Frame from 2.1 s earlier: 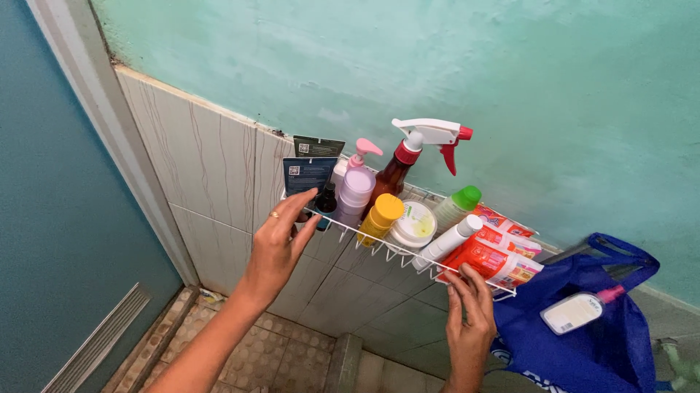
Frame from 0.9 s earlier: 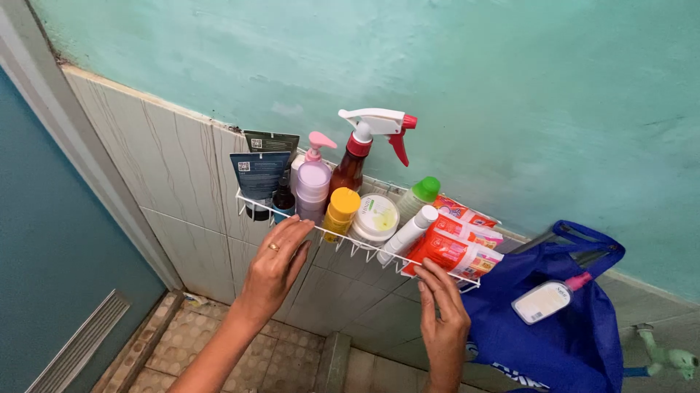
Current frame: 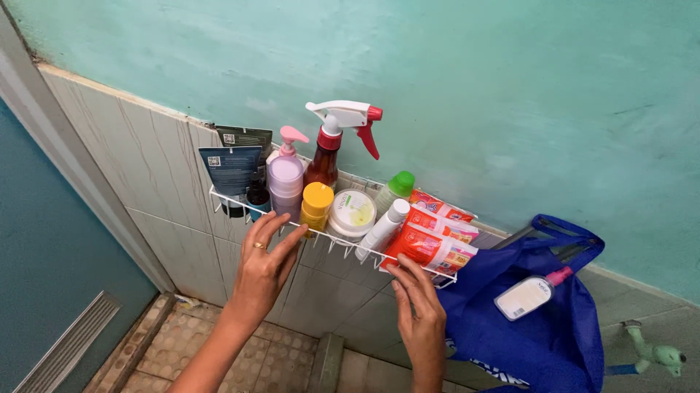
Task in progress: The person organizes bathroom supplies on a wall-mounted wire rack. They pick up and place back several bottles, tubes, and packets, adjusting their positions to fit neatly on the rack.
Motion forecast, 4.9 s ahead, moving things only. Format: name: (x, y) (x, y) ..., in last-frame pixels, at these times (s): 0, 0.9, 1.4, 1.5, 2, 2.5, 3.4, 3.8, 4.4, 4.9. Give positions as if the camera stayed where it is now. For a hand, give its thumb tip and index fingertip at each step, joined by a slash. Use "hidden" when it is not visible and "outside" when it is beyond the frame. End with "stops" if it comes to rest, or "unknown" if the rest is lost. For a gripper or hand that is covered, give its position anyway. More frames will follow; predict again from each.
left hand: (294, 247)/(303, 228) (297, 244)/(301, 226) (328, 252)/(337, 232) (329, 252)/(338, 232) (336, 254)/(342, 230) (347, 258)/(355, 238) (357, 261)/(369, 242) (358, 262)/(369, 243) (383, 271)/(394, 252) (387, 269)/(398, 250)
right hand: (397, 285)/(389, 266) (409, 288)/(400, 270) (415, 288)/(406, 272) (417, 289)/(408, 273) (431, 290)/(427, 270) (435, 284)/(431, 263) (434, 287)/(426, 267) (443, 291)/(441, 272) (469, 293)/(463, 277) (482, 300)/(467, 281)

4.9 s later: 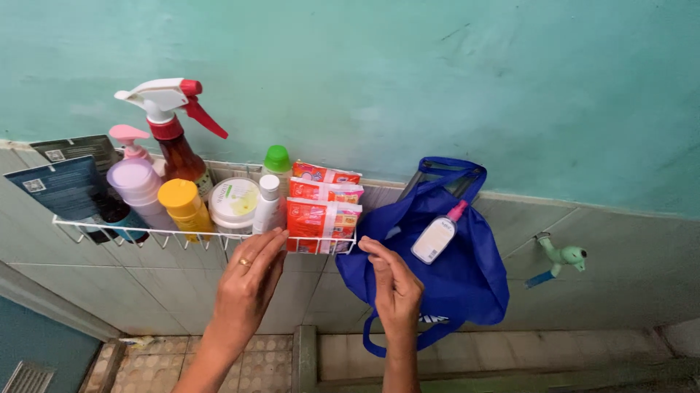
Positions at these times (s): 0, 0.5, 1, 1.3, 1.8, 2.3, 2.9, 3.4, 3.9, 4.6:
small clear spray bottle with white cap: hidden (391, 231) (391, 231) (391, 231) (391, 231) (391, 231) (386, 233) (389, 242) (399, 245) (390, 273)
left hand: (283, 256)/(285, 234) (293, 253)/(296, 231) (294, 258)/(299, 235) (298, 261)/(304, 241) (305, 270)/(310, 249) (294, 273)/(300, 254) (288, 276)/(293, 257) (281, 283)/(286, 264) (283, 285)/(289, 267) (305, 298)/(303, 268)
right hand: (379, 260)/(364, 245) (392, 257)/(387, 240) (444, 247)/(443, 229) (445, 248)/(440, 232) (433, 247)/(424, 233) (400, 232)/(394, 224) (391, 235)/(386, 227) (390, 249)/(389, 236) (417, 246)/(417, 235) (429, 274)/(430, 260)

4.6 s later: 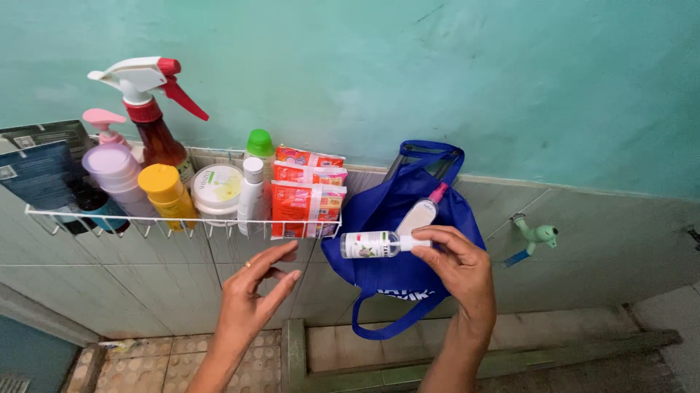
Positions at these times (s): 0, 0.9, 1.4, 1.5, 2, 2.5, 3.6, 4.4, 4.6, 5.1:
small clear spray bottle with white cap: (380, 245) (318, 263) (277, 265) (270, 267) (228, 274) (216, 270) (187, 263) stops
left hand: (297, 276)/(294, 247) (295, 290)/(292, 260) (262, 294)/(259, 263) (254, 295)/(253, 265) (225, 302)/(216, 270) (208, 291)/(227, 266) (192, 284)/(221, 264) (181, 287)/(198, 255) (184, 288)/(192, 256) (175, 272)/(198, 257)
right hand: (415, 249)/(416, 236) (360, 259)/(360, 241) (325, 255)/(327, 236) (320, 256)/(322, 238) (283, 264)/(294, 230) (265, 258)/(269, 230) (221, 254)/(239, 219) (238, 248)/(253, 224) (239, 245)/(254, 223) (242, 248)/(254, 232)

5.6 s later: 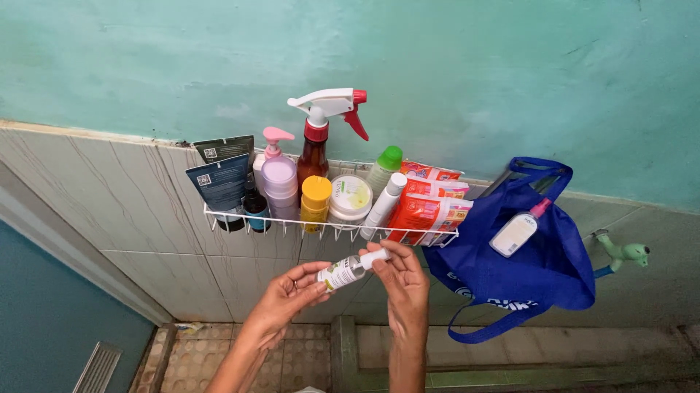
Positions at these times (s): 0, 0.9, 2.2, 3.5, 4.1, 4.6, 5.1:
small clear spray bottle with white cap: (349, 270) (331, 250) (295, 211) (283, 206) (319, 217) (337, 238) (355, 243)
left hand: (324, 288)/(331, 267) (304, 272)/(301, 245) (268, 251)/(267, 228) (287, 231)/(276, 214) (289, 249)/(276, 224) (317, 265)/(314, 237) (336, 266)/(331, 240)
right hand: (376, 263)/(381, 244) (352, 246)/(360, 228) (311, 203)/(316, 183) (288, 198)/(285, 174) (337, 210)/(346, 185) (368, 228)/(374, 208) (390, 238)/(399, 215)

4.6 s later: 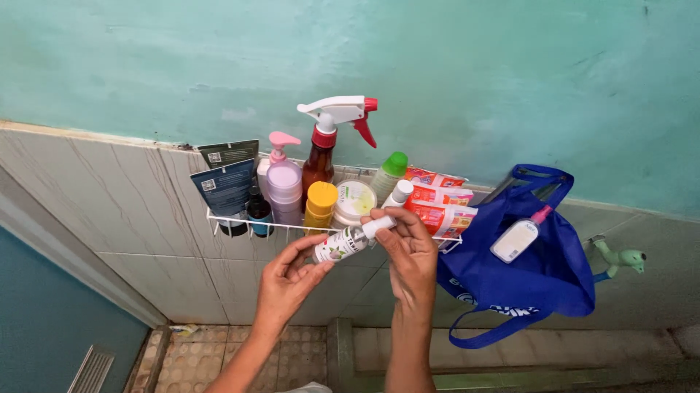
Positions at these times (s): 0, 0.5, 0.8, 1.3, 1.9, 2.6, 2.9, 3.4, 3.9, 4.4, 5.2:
small clear spray bottle with white cap: (349, 241) (366, 247) (373, 251) (370, 253) (378, 262) (375, 266) (378, 266) stops
left hand: (328, 268)/(325, 240) (346, 269)/(342, 243) (350, 272)/(347, 246) (349, 276)/(339, 249) (350, 282)/(350, 262) (355, 286)/(352, 256) (354, 278)/(355, 259) (356, 282)/(356, 256) (359, 288)/(353, 254) (355, 278)/(356, 257) (352, 273)/(356, 258)
right hand: (381, 232)/(386, 212) (400, 242)/(409, 219) (409, 245)/(413, 226) (411, 249)/(413, 227) (418, 251)/(411, 232) (418, 256)/(410, 240) (432, 256)/(415, 239) (418, 258)/(413, 245) (417, 254)/(414, 242) stops

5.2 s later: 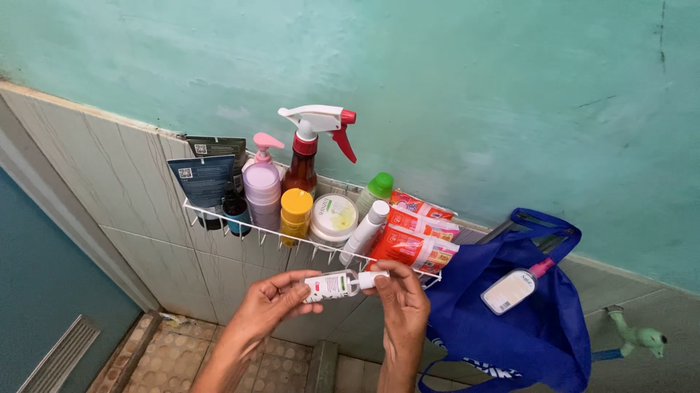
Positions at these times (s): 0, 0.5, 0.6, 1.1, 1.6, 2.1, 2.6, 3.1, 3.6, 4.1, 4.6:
small clear spray bottle with white cap: (340, 285) (339, 285) (340, 287) (341, 288) (340, 288) (340, 272) (330, 237) (320, 229) (314, 224) stops
left hand: (308, 290)/(319, 275) (306, 284)/(320, 270) (308, 287)/(321, 272) (310, 293)/(322, 275) (310, 294)/(321, 276) (298, 288)/(306, 262) (287, 276)/(294, 250) (281, 270)/(290, 245) (270, 261)/(278, 243) (258, 257)/(259, 242) (258, 248)/(254, 237)
right hand: (379, 277)/(379, 266) (374, 281)/(377, 268) (375, 282)/(378, 269) (375, 285)/(377, 270) (375, 288)/(382, 267) (367, 277)/(378, 256) (356, 242)/(364, 224) (341, 231)/(349, 211) (337, 223)/(341, 205) stops

